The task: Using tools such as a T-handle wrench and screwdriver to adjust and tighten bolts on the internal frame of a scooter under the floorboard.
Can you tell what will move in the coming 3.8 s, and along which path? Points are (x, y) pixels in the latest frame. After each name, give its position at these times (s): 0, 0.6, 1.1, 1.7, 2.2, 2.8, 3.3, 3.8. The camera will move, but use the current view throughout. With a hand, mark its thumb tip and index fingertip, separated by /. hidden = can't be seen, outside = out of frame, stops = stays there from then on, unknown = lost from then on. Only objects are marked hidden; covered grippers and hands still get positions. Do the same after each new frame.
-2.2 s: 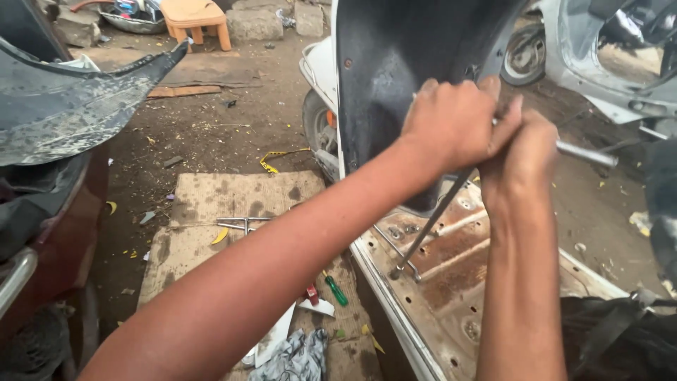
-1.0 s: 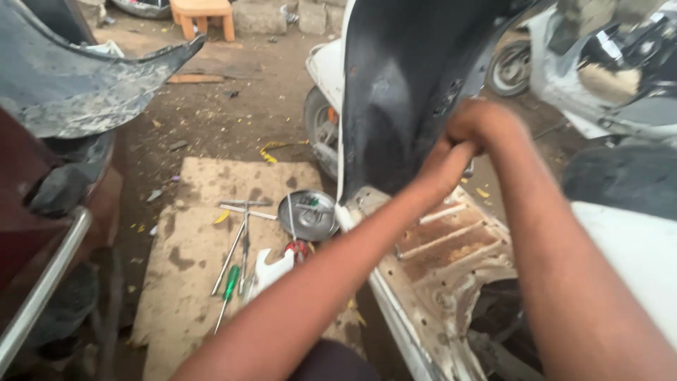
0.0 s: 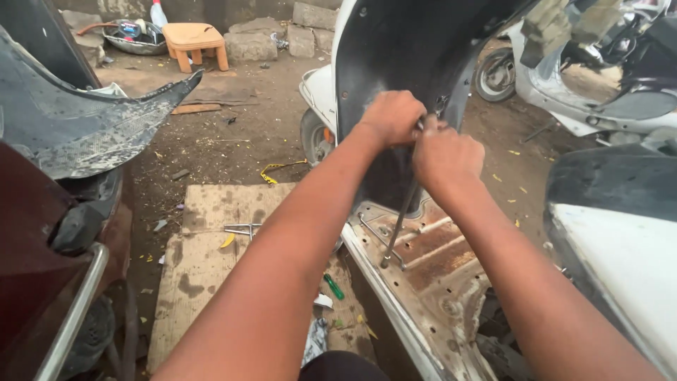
large metal T-handle socket wrench: (413, 186) (425, 185) (427, 208) (464, 162) (441, 166) (437, 175) (426, 201) (425, 206)
left hand: (421, 132)/(418, 123) (412, 149)/(409, 147) (480, 158)/(450, 166) (515, 179)/(517, 150) (528, 154)/(497, 169) (435, 146)/(421, 135) (429, 148)/(432, 136) (437, 157)/(419, 159)
right hand: (420, 135)/(432, 125) (414, 151)/(434, 131) (443, 149)/(459, 135) (443, 150)/(459, 133) (423, 158)/(428, 117) (440, 195)/(455, 175) (426, 150)/(449, 162) (459, 146)/(468, 131)

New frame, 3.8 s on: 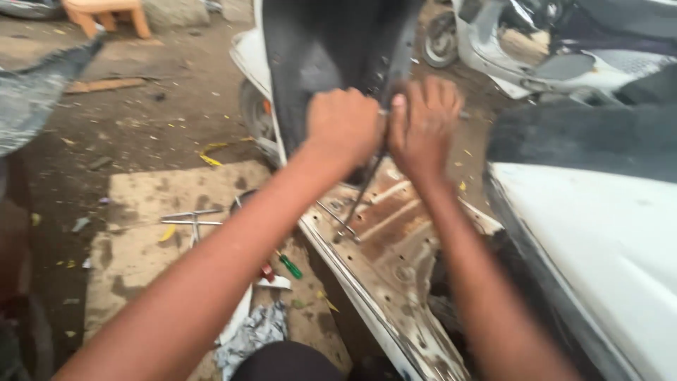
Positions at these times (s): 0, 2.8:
left hand: (382, 117)/(366, 122) (313, 237)/(330, 212)

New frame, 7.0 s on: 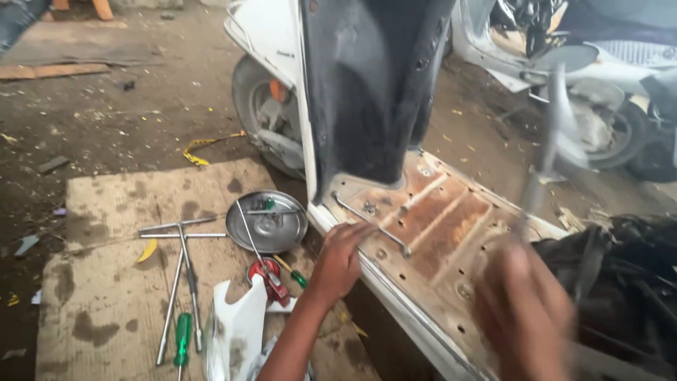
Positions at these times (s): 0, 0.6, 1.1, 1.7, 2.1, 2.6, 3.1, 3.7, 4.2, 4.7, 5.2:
large metal T-handle socket wrench: (540, 175) (443, 123) (429, 117) (481, 120) (474, 120) (467, 174) (465, 148) (461, 163) (472, 132) (433, 165) (447, 167)
left hand: (350, 249)/(374, 224) (347, 245)/(368, 221) (367, 174)/(345, 119) (561, 80)/(538, 71) (513, 69)/(495, 58) (481, 96)/(472, 78) (543, 85)/(548, 87) (555, 80)/outside (463, 79)/(430, 72) (488, 109)/(471, 107) (517, 68)/(437, 52)
right hand: (515, 264)/(504, 275) (433, 146)/(411, 170) (431, 148)/(408, 173) (577, 130)/(570, 105) (550, 19)/(560, 39) outside (465, 58)/(447, 40) (464, 67)/(474, 79) (510, 18)/(513, 40) (436, 62)/(480, 49) (416, 60)/(406, 26)

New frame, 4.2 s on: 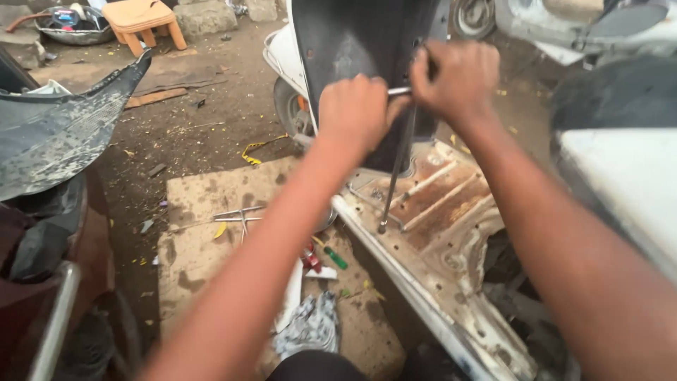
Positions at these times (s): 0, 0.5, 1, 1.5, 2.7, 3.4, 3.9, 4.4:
large metal T-handle socket wrench: (404, 138) (398, 159) (393, 162) (395, 146) (401, 152) (401, 158) (384, 149) (394, 126)
left hand: (393, 101)/(374, 97) (404, 124)/(397, 122) (421, 94)/(371, 87) (393, 88)/(408, 51) (422, 68)/(401, 77) (436, 113)/(434, 89) (404, 84)/(395, 93) (406, 95)/(393, 97)
right hand: (412, 61)/(424, 72) (410, 74)/(450, 57) (365, 89)/(365, 61) (397, 85)/(409, 86) (409, 50)/(399, 54) (415, 105)/(432, 80) (421, 76)/(422, 70) (451, 70)/(469, 42)

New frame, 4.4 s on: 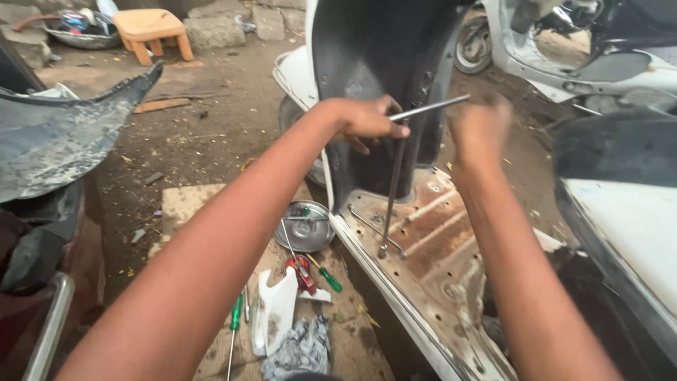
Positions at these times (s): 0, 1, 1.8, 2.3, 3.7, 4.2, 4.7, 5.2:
large metal T-handle socket wrench: (400, 157) (396, 186) (403, 205) (400, 173) (415, 200) (397, 168) (414, 142) (402, 163)
left hand: (413, 129)/(399, 129) (434, 98)/(402, 109) (444, 153)/(432, 140) (423, 139)/(406, 132) (447, 140)/(473, 124) (434, 138)/(428, 154) (456, 97)/(450, 138) (416, 160)/(407, 140)
right hand: (455, 108)/(472, 84) (330, 130)/(351, 105) (374, 147)/(381, 149) (438, 65)/(440, 72) (382, 139)/(382, 147) (378, 64)/(392, 75) (335, 144)/(353, 131) (498, 104)/(463, 135)

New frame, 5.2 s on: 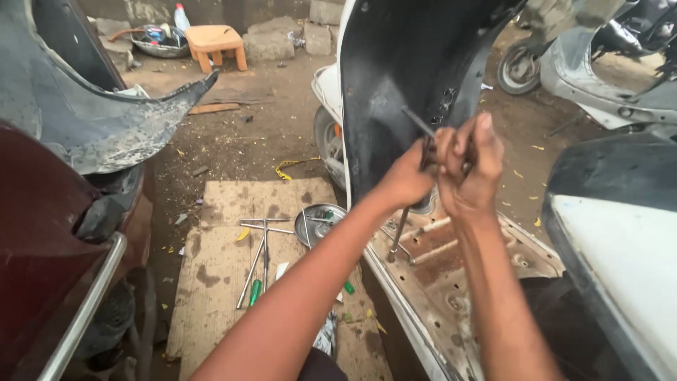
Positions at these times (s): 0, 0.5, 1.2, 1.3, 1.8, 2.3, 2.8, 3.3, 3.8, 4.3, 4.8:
large metal T-handle socket wrench: (417, 175) (415, 178) (407, 189) (398, 172) (408, 169) (417, 181) (428, 182) (434, 183) (436, 195) (428, 194) (375, 134)
left hand: (435, 174)/(428, 153) (432, 173)/(435, 162) (395, 153)/(400, 142) (412, 160)/(413, 153) (417, 168)/(416, 159) (427, 165)/(426, 157) (432, 176)/(438, 162) (448, 177)/(448, 166) (448, 180)/(447, 166) (445, 180)/(437, 171) (383, 116)/(369, 132)
right hand: (505, 121)/(473, 150) (477, 108)/(466, 105) (402, 147)/(411, 136) (449, 146)/(457, 137) (463, 132)/(454, 119) (404, 209)/(405, 201) (414, 209)/(414, 199) (425, 208)/(421, 200) (428, 213)/(423, 203) (422, 215)/(423, 200) (390, 262)/(387, 256)

